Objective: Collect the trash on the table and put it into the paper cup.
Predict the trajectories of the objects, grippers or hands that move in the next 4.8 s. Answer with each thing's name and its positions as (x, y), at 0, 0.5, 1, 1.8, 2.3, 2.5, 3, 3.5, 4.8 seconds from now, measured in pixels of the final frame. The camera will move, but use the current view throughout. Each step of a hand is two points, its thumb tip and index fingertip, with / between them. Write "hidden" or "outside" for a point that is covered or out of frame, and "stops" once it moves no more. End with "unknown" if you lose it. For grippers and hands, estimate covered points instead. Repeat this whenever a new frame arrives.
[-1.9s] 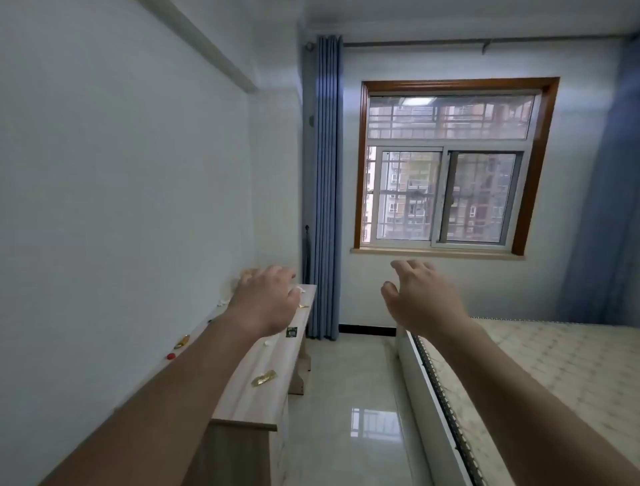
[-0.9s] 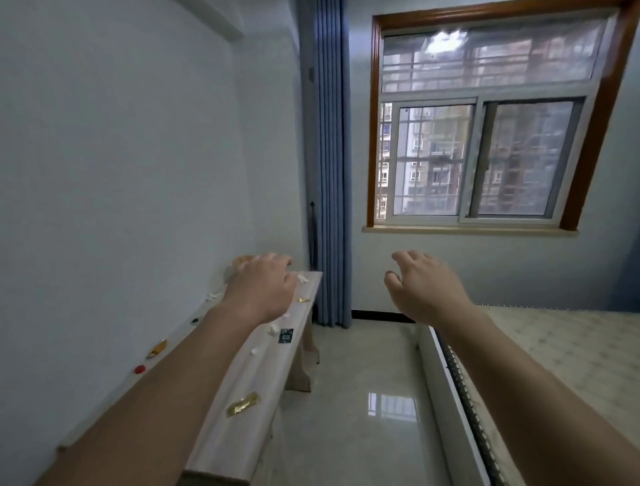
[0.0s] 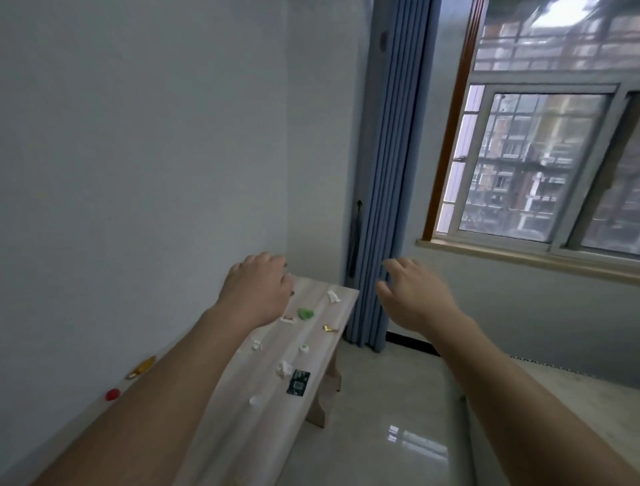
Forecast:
flat gold foil wrapper: outside outside outside outside outside outside outside (211, 477) (193, 445)
translucent white plastic cap: (255, 401) (255, 401) (255, 401) (255, 401) (255, 401) (255, 401) (255, 401) (255, 401) (242, 387)
left hand: (287, 271)/(285, 263) (270, 274)/(259, 264) (184, 331)/(168, 330) (187, 386)/(167, 390) (212, 453)/(192, 464) (228, 468)/(198, 478) (228, 485)/outside (209, 483)/(209, 479) (195, 438)/(197, 445)
right hand: (377, 277)/(384, 276) (339, 261)/(337, 255) (263, 292)/(258, 288) (236, 324)/(231, 324) (243, 366)/(236, 367) (243, 378)/(238, 377) (249, 389)/(246, 389) (259, 392)/(254, 388) (241, 386)/(243, 385)

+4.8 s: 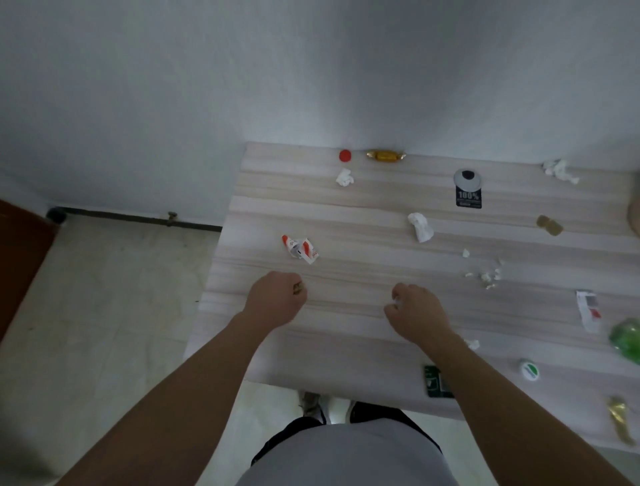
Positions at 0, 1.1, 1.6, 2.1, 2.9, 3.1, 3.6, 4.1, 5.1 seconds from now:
flat gold foil wrapper: (298, 288) hidden (315, 244) (327, 226) (334, 225) (333, 225) (329, 214) (345, 177) (336, 177)
oblong white tissue wad: (421, 226) (421, 226) (421, 226) (421, 226) (409, 224) (405, 227) (402, 223) (413, 214) (396, 177)
left hand: (302, 286)/(288, 298) (312, 250)/(300, 241) (313, 253)/(311, 247) (316, 233)/(324, 227) (333, 230)/(332, 223) (333, 229)/(331, 223) (330, 216)/(329, 205) (348, 184)/(346, 163) (344, 181)/(337, 181)
right hand: (391, 304)/(397, 303) (399, 269)/(404, 278) (402, 260)/(406, 267) (416, 241)/(414, 237) (407, 227)/(412, 220) (406, 228)/(410, 227) (410, 225)/(399, 217) (413, 213)/(412, 212) (391, 176)/(399, 175)

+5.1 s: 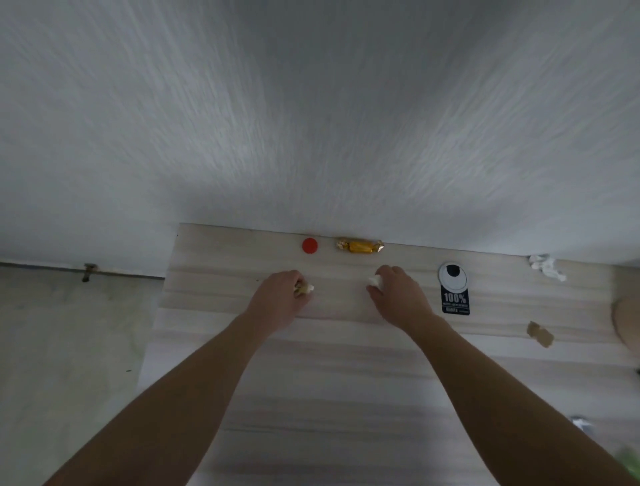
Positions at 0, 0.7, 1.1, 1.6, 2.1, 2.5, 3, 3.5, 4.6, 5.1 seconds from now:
flat gold foil wrapper: (300, 289) (298, 289) (296, 288) (292, 276) (303, 288) (314, 302) (405, 367) (539, 443) (612, 344) (584, 297)
oblong white tissue wad: (375, 282) (360, 257) (361, 264) (365, 290) (366, 389) outside outside outside outside outside
small crumpled white paper ball: (309, 289) (305, 282) (302, 285) (299, 299) (294, 372) (296, 472) outside outside outside outside
orange-gold twisted candy wrapper: (360, 246) (351, 253) (351, 259) (353, 280) (351, 362) (376, 469) outside outside outside outside
left hand: (311, 291)/(302, 288) (310, 287)/(298, 280) (307, 290)/(297, 284) (306, 306)/(292, 299) (300, 388)/(283, 379) outside outside outside outside outside
right hand: (369, 285)/(378, 278) (357, 261)/(364, 249) (358, 271)/(365, 262) (362, 298)/(368, 291) (354, 390)/(369, 386) outside outside outside outside outside

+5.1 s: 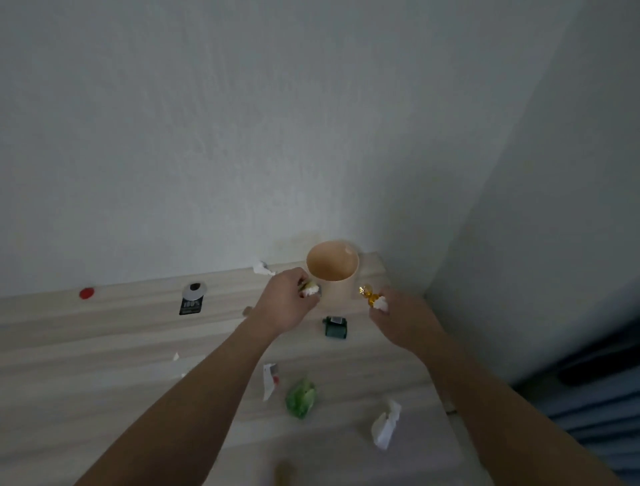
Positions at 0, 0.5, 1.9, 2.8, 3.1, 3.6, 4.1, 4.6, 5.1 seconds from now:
flat gold foil wrapper: (307, 286) (322, 268) (366, 298) (366, 298) (372, 309) (376, 306) (380, 269) (343, 258) (343, 262)
oblong white tissue wad: (381, 304) (397, 275) (411, 270) (452, 289) (439, 290) (433, 287) (433, 277) (419, 269) (412, 270)
small crumpled white paper ball: (312, 291) (338, 250) hidden hidden hidden hidden hidden hidden hidden
orange-gold twisted candy wrapper: (370, 296) (388, 269) (403, 265) (443, 283) (432, 283) (426, 281) (423, 270) (410, 263) (403, 264)
left hand: (316, 295)/(306, 293) (337, 254)/(337, 248) (346, 260)/(339, 236) (390, 286)/(384, 268) (374, 293)/(378, 282) (376, 290)/(383, 289) (381, 260)/(389, 258) (348, 263)/(350, 253) (338, 258)/(330, 244)
right hand: (374, 307)/(384, 309) (393, 278)/(401, 282) (406, 274)/(415, 279) (446, 293)/(459, 293) (434, 292)/(444, 295) (428, 289)/(439, 292) (427, 277)/(437, 281) (413, 270)/(422, 274) (406, 273)/(416, 276)

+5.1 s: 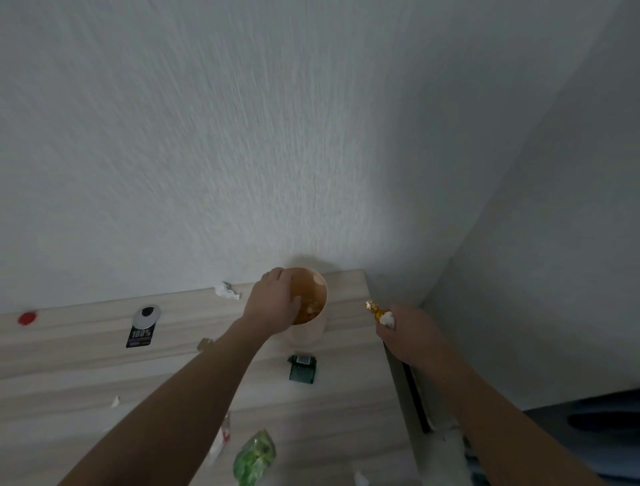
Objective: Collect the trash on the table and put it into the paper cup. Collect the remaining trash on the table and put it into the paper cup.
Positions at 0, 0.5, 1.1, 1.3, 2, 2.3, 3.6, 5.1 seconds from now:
flat gold foil wrapper: (304, 302) (296, 320) hidden hidden hidden hidden hidden hidden
oblong white tissue wad: (387, 320) (349, 320) (297, 296) (296, 288) hidden hidden hidden hidden
orange-gold twisted candy wrapper: (376, 312) (337, 312) (285, 293) (286, 286) hidden hidden hidden hidden
left hand: (297, 297)/(291, 276) (248, 303)/(236, 274) (184, 317)/(173, 290) (185, 313)/(174, 286) (199, 301)/(190, 279) (187, 311)/(177, 286) (188, 465)/(177, 418) outside
right hand: (379, 324)/(392, 329) (341, 323)/(355, 328) (297, 301)/(298, 300) (293, 292)/(294, 278) (282, 292)/(288, 260) (276, 290)/(283, 261) (338, 450)/(348, 397) outside

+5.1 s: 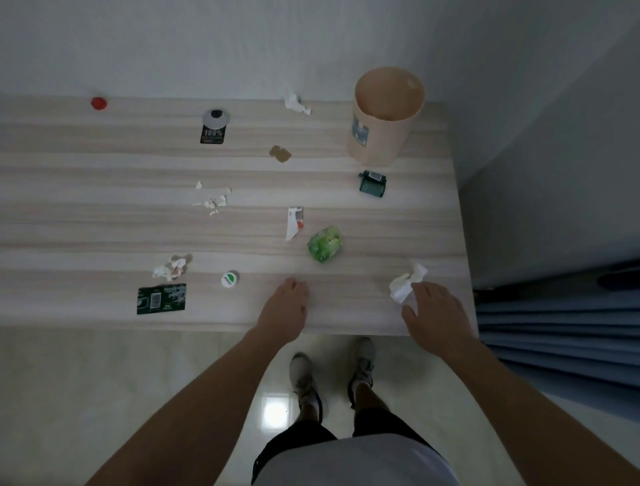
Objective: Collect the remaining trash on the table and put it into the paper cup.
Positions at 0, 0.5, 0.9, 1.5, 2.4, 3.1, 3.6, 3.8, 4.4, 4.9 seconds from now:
crumpled green wrapper: (325, 245) (325, 245) (325, 245) (325, 245) (325, 245) (325, 245) (325, 245) (325, 245) (317, 246) (315, 254)
left hand: (302, 307)/(303, 294) (301, 299)/(300, 302) (289, 298)/(289, 299) (288, 287)/(295, 283) (239, 286)/(223, 281) (239, 285)/(230, 275) (234, 277)/(225, 280) (226, 277)/(222, 279) (227, 282)/(220, 279) (223, 290)/(214, 287)
right hand: (407, 304)/(416, 284) (403, 292)/(413, 270) (390, 294)/(402, 266) (400, 282)/(394, 278) (364, 261)/(357, 261) (347, 275)/(343, 269) (347, 258)/(343, 251) (339, 245)/(336, 237) (308, 260)/(319, 234) (314, 261)/(317, 257)

